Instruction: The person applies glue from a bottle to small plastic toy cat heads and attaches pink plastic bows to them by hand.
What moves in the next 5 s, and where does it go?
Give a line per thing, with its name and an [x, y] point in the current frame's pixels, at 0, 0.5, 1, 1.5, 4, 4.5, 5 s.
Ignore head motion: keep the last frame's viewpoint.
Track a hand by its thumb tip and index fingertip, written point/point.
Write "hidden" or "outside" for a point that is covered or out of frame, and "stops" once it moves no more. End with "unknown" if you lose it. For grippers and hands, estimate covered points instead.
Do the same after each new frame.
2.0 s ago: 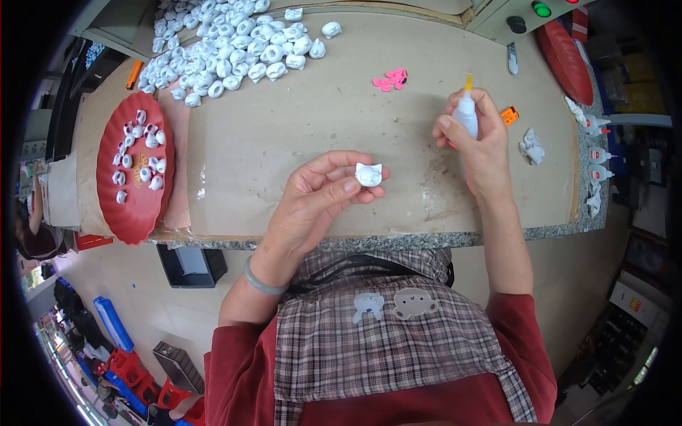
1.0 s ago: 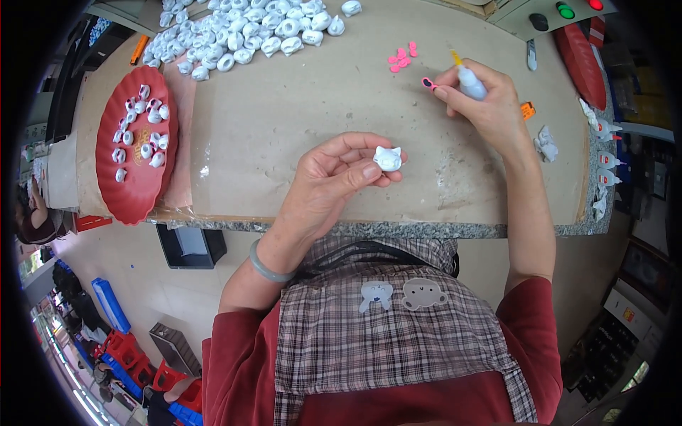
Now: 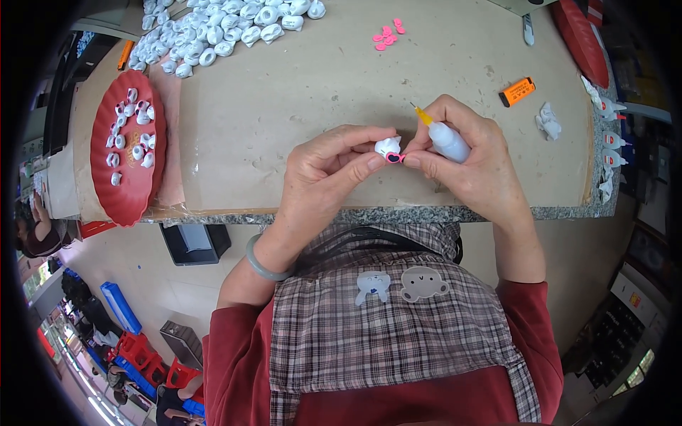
glue bottle with yellow nozzle: [447, 140] [426, 148] [428, 149] [424, 141] [415, 142] [495, 141] [546, 158]
white toy cat head: [388, 147] [382, 144] [378, 147] [372, 139] [365, 135] [347, 134] [389, 149]
small pink plastic bow: [395, 158] [384, 153] [382, 157] [376, 151] [373, 144] [347, 143] [395, 161]
crumpled white tissue: [548, 121] [548, 121] [548, 121] [548, 121] [548, 121] [548, 121] [518, 132]
left hand: [384, 161]/[390, 132] [385, 160]/[386, 132] [379, 158]/[382, 132] [372, 153]/[373, 124] [364, 148]/[362, 123] [340, 141]/[341, 115] [380, 153]/[391, 125]
right hand: [410, 156]/[426, 140] [402, 151]/[414, 133] [396, 157]/[409, 135] [388, 146]/[403, 126] [384, 141]/[403, 116] [471, 127]/[490, 115] [520, 147]/[524, 140]

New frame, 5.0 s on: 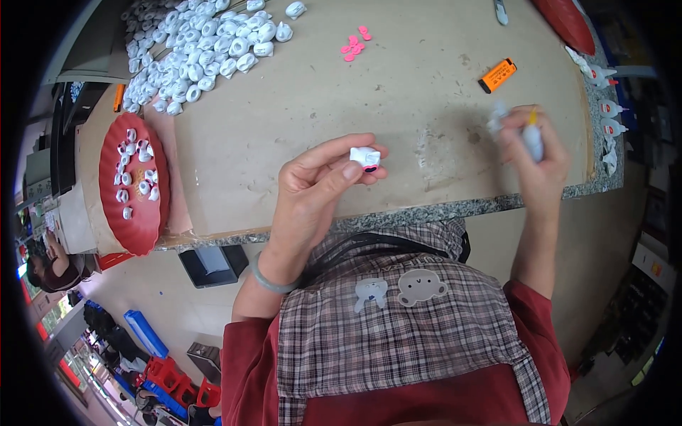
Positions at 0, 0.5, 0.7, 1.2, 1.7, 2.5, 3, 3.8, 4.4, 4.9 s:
glue bottle with yellow nozzle: [532, 140] [426, 178] [434, 166] [446, 145] [433, 147] [545, 140] [569, 122] [588, 109] [466, 117] [449, 119]
white toy cat head: [364, 158] [375, 173] [384, 171] [385, 169] [383, 174] [323, 155] [111, 197] hidden hidden hidden
white toy cat head: [295, 10] [295, 10] [295, 10] [295, 10] [295, 10] [295, 10] [295, 10] [322, 61] [351, 123] [347, 147]
small pink plastic bow: [371, 168] [380, 171] [384, 172] [387, 170] [388, 174] hidden hidden hidden hidden hidden
crumpled white tissue: [499, 117] [381, 156] [393, 148] [400, 141] [393, 144] [503, 132] [546, 122] [552, 97] stops
left hand: [355, 163]/[364, 133] [377, 179]/[375, 153] [380, 188]/[384, 153] [388, 183]/[387, 151] [382, 185]/[383, 155] [305, 160]/[316, 132] [118, 195]/[110, 180] [293, 15]/[296, 2] [330, 113]/[358, 102] [338, 158]/[347, 124]
right hand: [502, 132]/[506, 124] [386, 186]/[390, 169] [394, 180]/[402, 166] [407, 156]/[411, 147] [398, 157]/[410, 151] [513, 129]/[518, 123] [552, 112]/[558, 109] [574, 93]/[580, 90] [461, 119]/[458, 95] [435, 129]/[443, 86]

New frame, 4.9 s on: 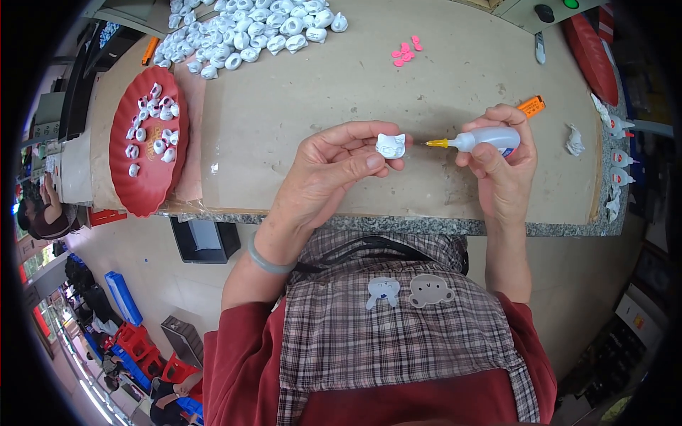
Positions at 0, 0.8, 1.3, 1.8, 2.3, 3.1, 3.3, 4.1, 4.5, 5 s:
glue bottle with yellow nozzle: [487, 141] [477, 161] [472, 162] [475, 164] [474, 165] [478, 164] [480, 165] [476, 160] [476, 98] [422, 62]
left hand: [379, 155]/[392, 125] [387, 164]/[398, 135] [389, 165]/[400, 137] [390, 166]/[401, 141] [388, 161]/[396, 137] stops
right hand: [474, 148]/[486, 110] [483, 161]/[489, 114] [473, 164]/[483, 116] [473, 166]/[487, 123] [471, 169]/[485, 126] [480, 172]/[493, 127] [482, 173]/[496, 127] [482, 161]/[489, 118] [463, 104]/[471, 78] [408, 64]/[413, 54]

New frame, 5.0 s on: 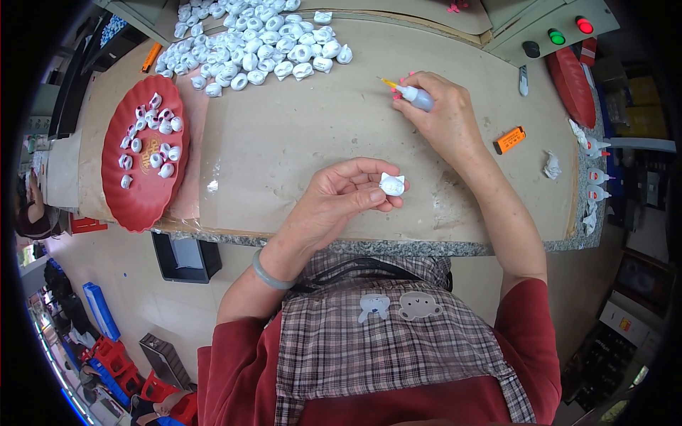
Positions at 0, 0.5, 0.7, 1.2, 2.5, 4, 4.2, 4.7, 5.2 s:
glue bottle with yellow nozzle: [418, 98] [440, 96] [456, 126] [444, 168] [432, 190] [428, 192] [428, 191] [428, 189] [438, 184]
white toy cat head: [392, 184] [389, 182] [388, 177] [394, 180] [390, 179] [389, 179] [387, 183] [387, 182] [365, 167]
small pink plastic bow: [396, 95] [412, 109] [421, 133] [410, 172] [395, 187] [394, 188] [393, 191] [391, 190] [366, 164]
left hand: [382, 191]/[396, 170] [380, 190]/[393, 167] [379, 185]/[390, 162] [387, 189]/[396, 167] [389, 193]/[397, 169] [384, 192]/[392, 167] [384, 195]/[390, 170] [383, 193]/[391, 170] [343, 167]/[368, 150]
right hand: [404, 100]/[410, 90] [421, 104]/[419, 103] [432, 125]/[426, 126] [418, 170]/[414, 167] [404, 185]/[411, 188] [395, 191]/[404, 176] [394, 192]/[402, 182] [395, 190]/[402, 180] [413, 183]/[407, 163]

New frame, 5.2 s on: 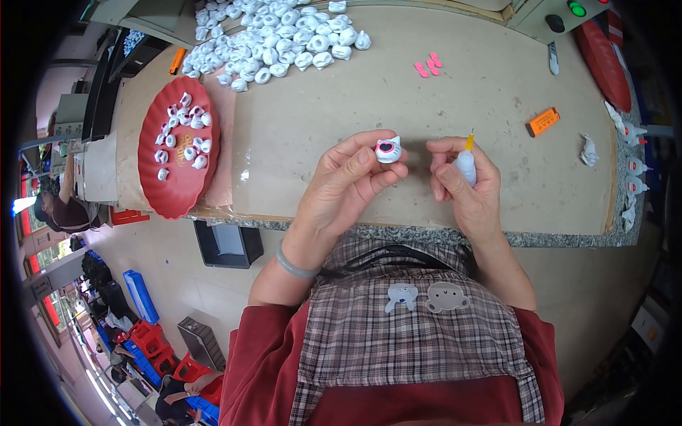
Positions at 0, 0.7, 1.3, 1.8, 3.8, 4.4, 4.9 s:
glue bottle with yellow nozzle: [465, 167] [455, 173] [453, 171] [449, 176] [484, 174] stops
white toy cat head: [388, 150] [182, 130] hidden hidden hidden hidden hidden
left hand: [363, 151]/[391, 134] [264, 80]/[260, 59] [330, 71]/[337, 52] [326, 53]/[329, 38] unknown
right hand: [438, 167]/[433, 146] [426, 174]/[423, 162] [423, 174]/[421, 160] [420, 179]/[419, 165] [494, 177]/[498, 134] [486, 175]/[492, 136] [487, 175]/[492, 136]

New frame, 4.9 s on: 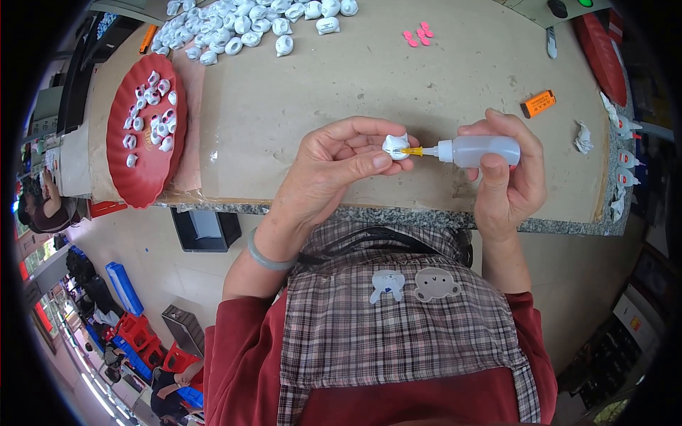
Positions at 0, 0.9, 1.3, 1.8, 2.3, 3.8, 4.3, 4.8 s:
glue bottle with yellow nozzle: [477, 151] [483, 151] [478, 153] [480, 153] [489, 150] [478, 150] [488, 122] [497, 105]
right hand: [487, 155]/[492, 112] [488, 153]/[497, 114] [484, 156]/[492, 116] [486, 155]/[495, 116] [504, 157]/[508, 112] [490, 155]/[494, 112] [499, 122]/[498, 98] [483, 100]/[489, 85]

